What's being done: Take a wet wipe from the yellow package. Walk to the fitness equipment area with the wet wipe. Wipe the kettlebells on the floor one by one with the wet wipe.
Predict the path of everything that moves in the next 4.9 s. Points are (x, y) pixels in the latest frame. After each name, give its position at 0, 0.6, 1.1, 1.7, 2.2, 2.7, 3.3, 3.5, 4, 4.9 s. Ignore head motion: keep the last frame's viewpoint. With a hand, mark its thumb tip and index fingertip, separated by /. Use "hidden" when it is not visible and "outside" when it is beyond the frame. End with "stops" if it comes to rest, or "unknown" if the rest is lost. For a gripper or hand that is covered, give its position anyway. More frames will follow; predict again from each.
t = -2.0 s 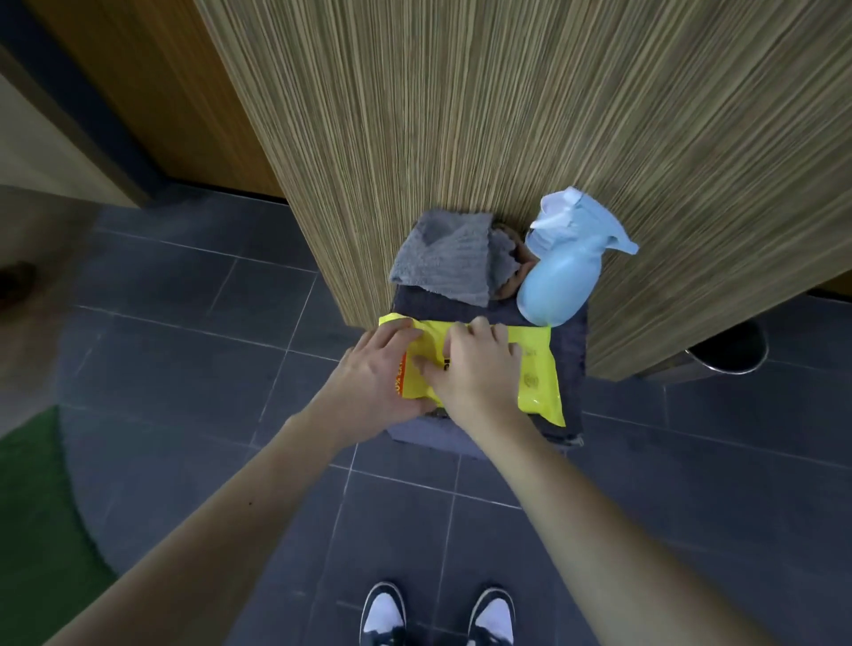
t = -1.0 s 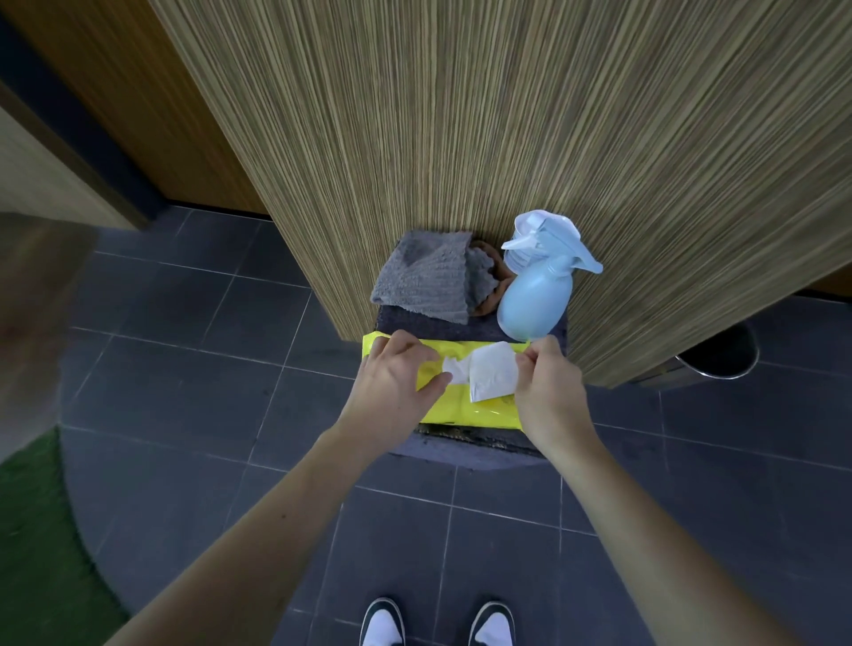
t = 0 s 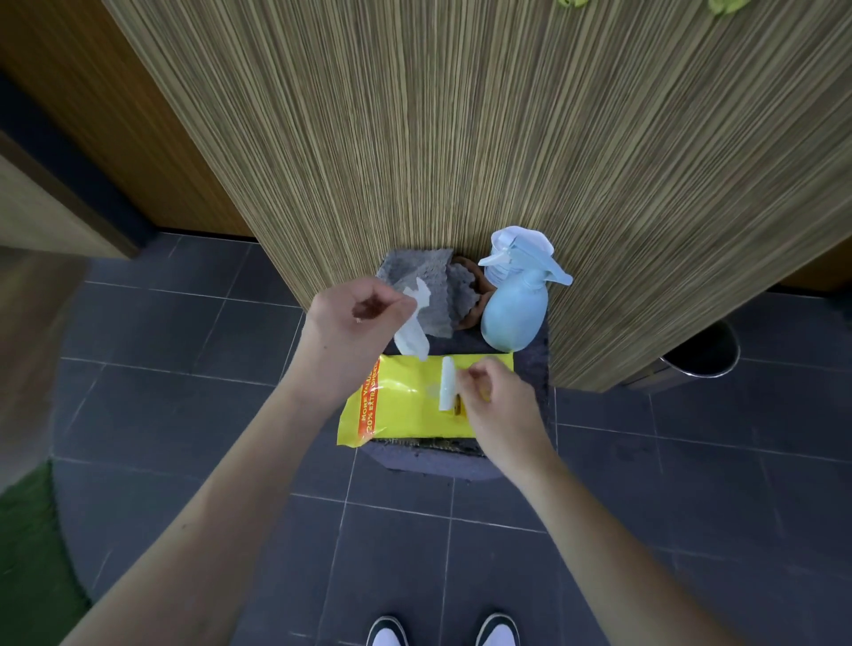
yellow wet wipe package: (426, 398) (435, 414) (435, 414) hidden hidden hidden hidden hidden hidden hidden
white wet wipe: (413, 322) (449, 342) outside hidden hidden hidden hidden hidden outside outside
left hand: (404, 303)/(404, 316) (429, 321)/(437, 326) outside unknown
right hand: (463, 366)/(462, 378) (436, 452)/(445, 397) outside unknown

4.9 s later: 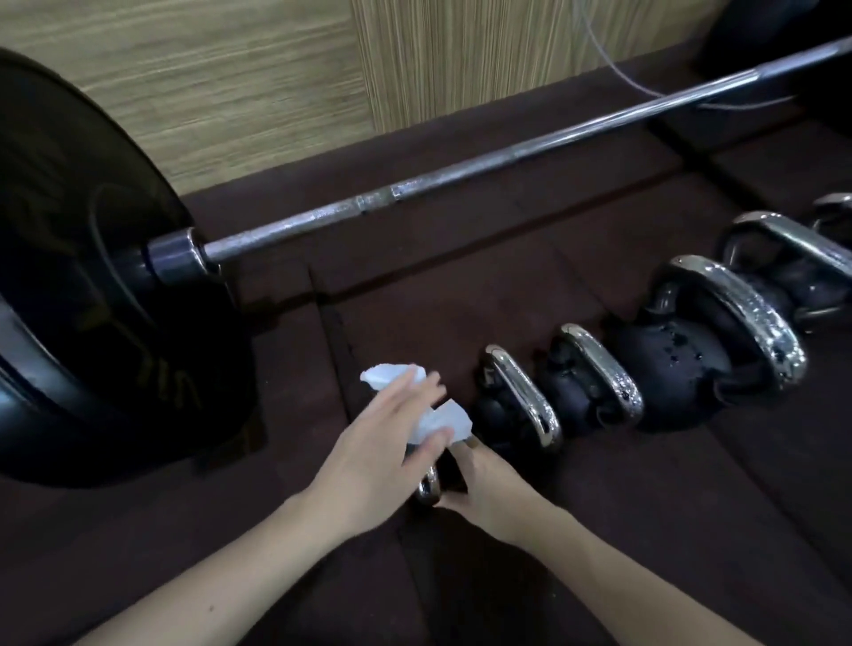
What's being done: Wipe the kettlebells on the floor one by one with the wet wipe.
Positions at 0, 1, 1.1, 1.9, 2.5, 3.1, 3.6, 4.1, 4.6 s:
white wet wipe: (421, 405) (441, 461) (436, 463) (432, 473) (434, 411) (432, 394) (445, 462) (458, 345) (526, 364)
left hand: (446, 431)/(446, 385) (434, 463)/(431, 400) (436, 510)/(437, 442) (446, 499)/(422, 433) (431, 426)/(437, 381) (421, 374)/(435, 359) (434, 491)/(452, 440) (442, 323)/(471, 315) (520, 354)/(522, 342)
right hand: (433, 498)/(436, 431) (431, 464)/(428, 419) (441, 465)/(433, 412) (444, 474)/(434, 408) (437, 489)/(427, 418) (431, 492)/(425, 413) (440, 467)/(430, 416) (506, 495)/(530, 475) (512, 467)/(530, 395)

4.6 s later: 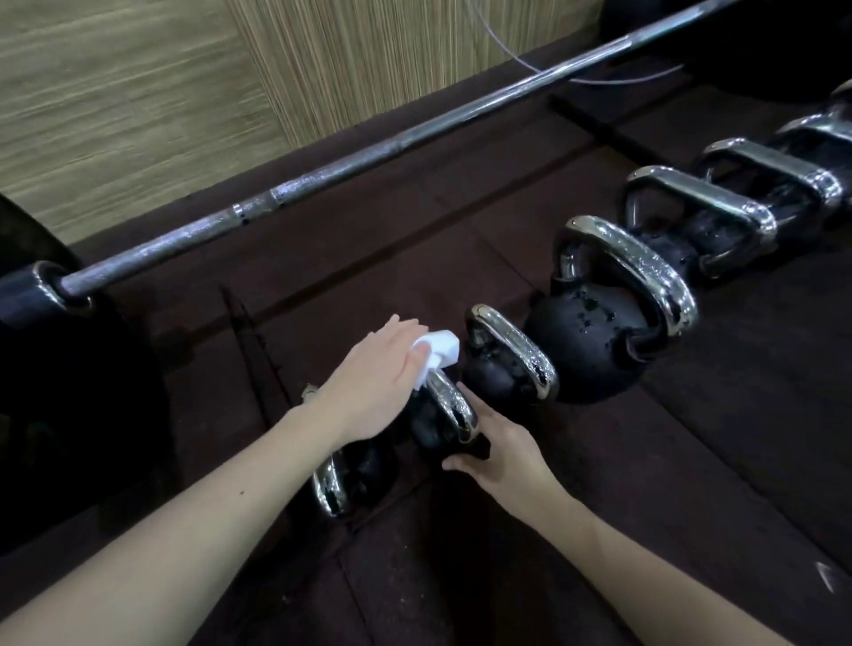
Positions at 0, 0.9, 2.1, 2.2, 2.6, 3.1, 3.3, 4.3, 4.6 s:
white wet wipe: (435, 353) (482, 414) (446, 344) (439, 342) (468, 388) (479, 425) (433, 342) (531, 335) (550, 379)
left hand: (423, 343)/(432, 331) (458, 406)/(457, 390) (425, 324)/(427, 352) (421, 328)/(421, 354) (444, 362)/(436, 382) (452, 416)/(463, 388) (411, 327)/(412, 357) (515, 323)/(511, 337) (555, 414)/(549, 372)
right hand: (443, 465)/(454, 386) (463, 439)/(460, 430) (437, 434)/(450, 380) (432, 427)/(449, 374) (452, 434)/(455, 409) (469, 426)/(459, 432) (452, 453)/(458, 391) (516, 414)/(534, 373) (530, 415)/(527, 395)

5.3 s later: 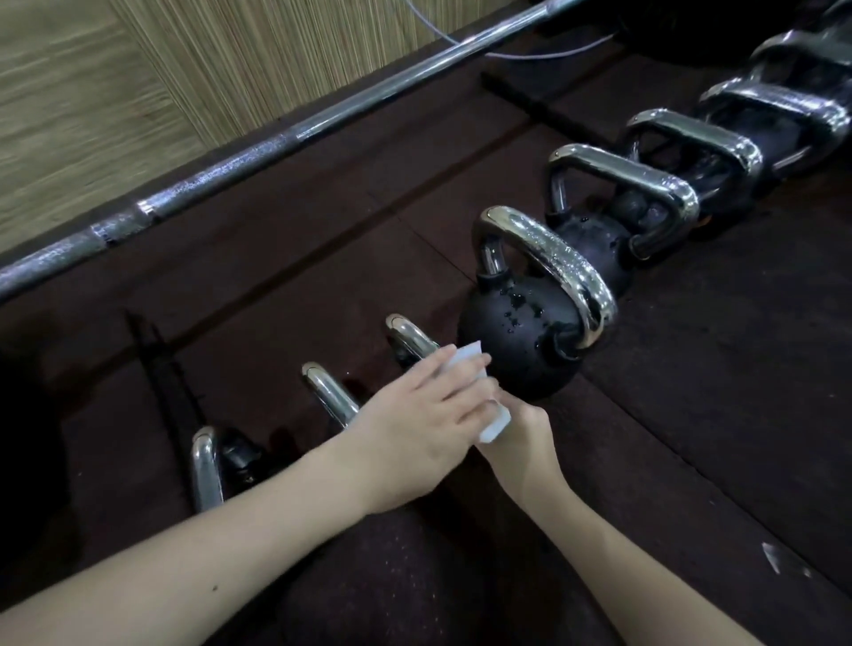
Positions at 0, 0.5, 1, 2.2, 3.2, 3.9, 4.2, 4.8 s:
white wet wipe: (479, 393) (490, 397) (464, 353) (414, 314) (592, 288) (613, 330) (590, 305) (542, 205)
left hand: (456, 434)/(471, 403) (457, 414)/(466, 395) (435, 361)/(445, 366) (383, 319)/(397, 326) (580, 319)/(589, 274) (595, 338)/(593, 319) (589, 318)/(586, 286) (526, 204)/(563, 204)
right hand: (464, 413)/(469, 406) (466, 423)/(472, 399) (455, 424)/(467, 387) (475, 465)/(476, 423) (544, 384)/(551, 288) unknown

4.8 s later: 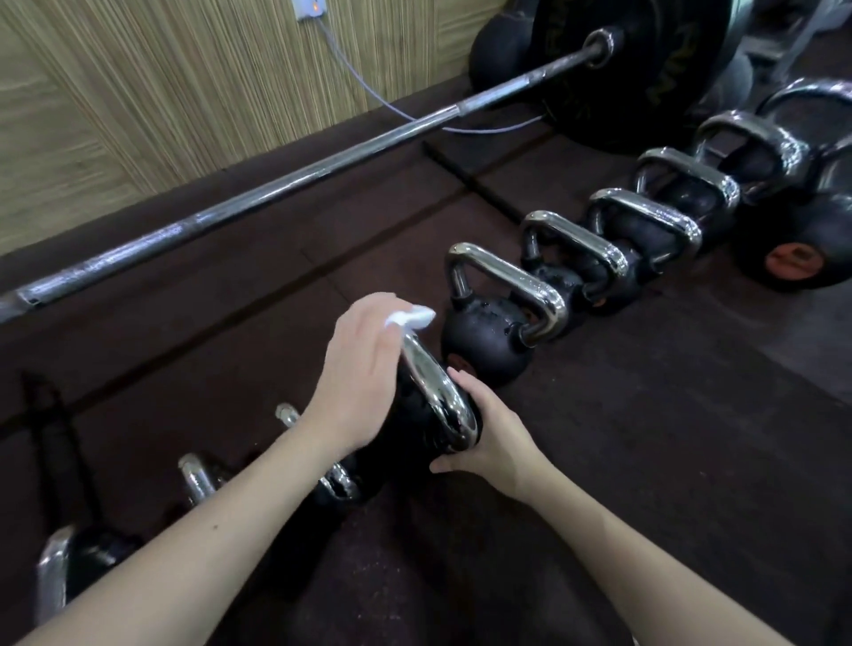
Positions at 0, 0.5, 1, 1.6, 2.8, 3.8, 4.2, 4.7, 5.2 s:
white wet wipe: (410, 318) (422, 350) (396, 334) (425, 340) (406, 306) (407, 301) (437, 215) (567, 312) (570, 337)
left hand: (393, 319)/(432, 316) (421, 365)/(432, 340) (400, 365)/(406, 312) (410, 323)/(417, 338) (383, 295)/(402, 325) (383, 283)/(381, 324) (417, 207)/(433, 222) (559, 343)/(578, 296) (551, 320)/(557, 323)
right hand: (431, 475)/(449, 368) (430, 473)/(448, 370) (431, 474)/(450, 366) (432, 472)/(450, 368) (434, 472)/(452, 366) (441, 462)/(462, 358) (512, 375)/(543, 329) (504, 361)/(515, 333) (497, 360)/(513, 332)

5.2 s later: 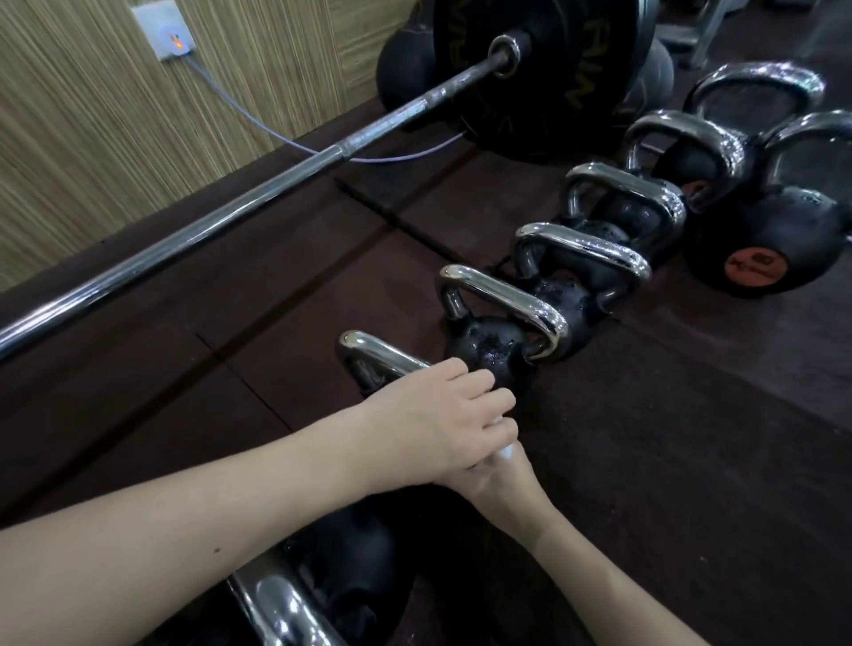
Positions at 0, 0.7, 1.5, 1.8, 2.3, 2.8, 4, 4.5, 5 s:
white wet wipe: (505, 448) (469, 378) (423, 350) (463, 384) (412, 365) (375, 338) (422, 366) (479, 252) (556, 317)
left hand: (476, 429)/(486, 426) (452, 382)/(465, 389) (419, 352)/(413, 369) (449, 422)/(468, 363) (409, 369)/(417, 379) (364, 351)/(390, 344) (415, 355)/(430, 354) (473, 256)/(492, 241) (538, 310)/(527, 322)
right hand: (424, 471)/(442, 426) (418, 480)/(452, 406) (418, 478)/(456, 399) (421, 473)/(452, 403) (425, 478)/(451, 412) (422, 481)/(448, 423) (525, 441)/(511, 404) (507, 386)/(514, 311) (506, 383)/(509, 335)

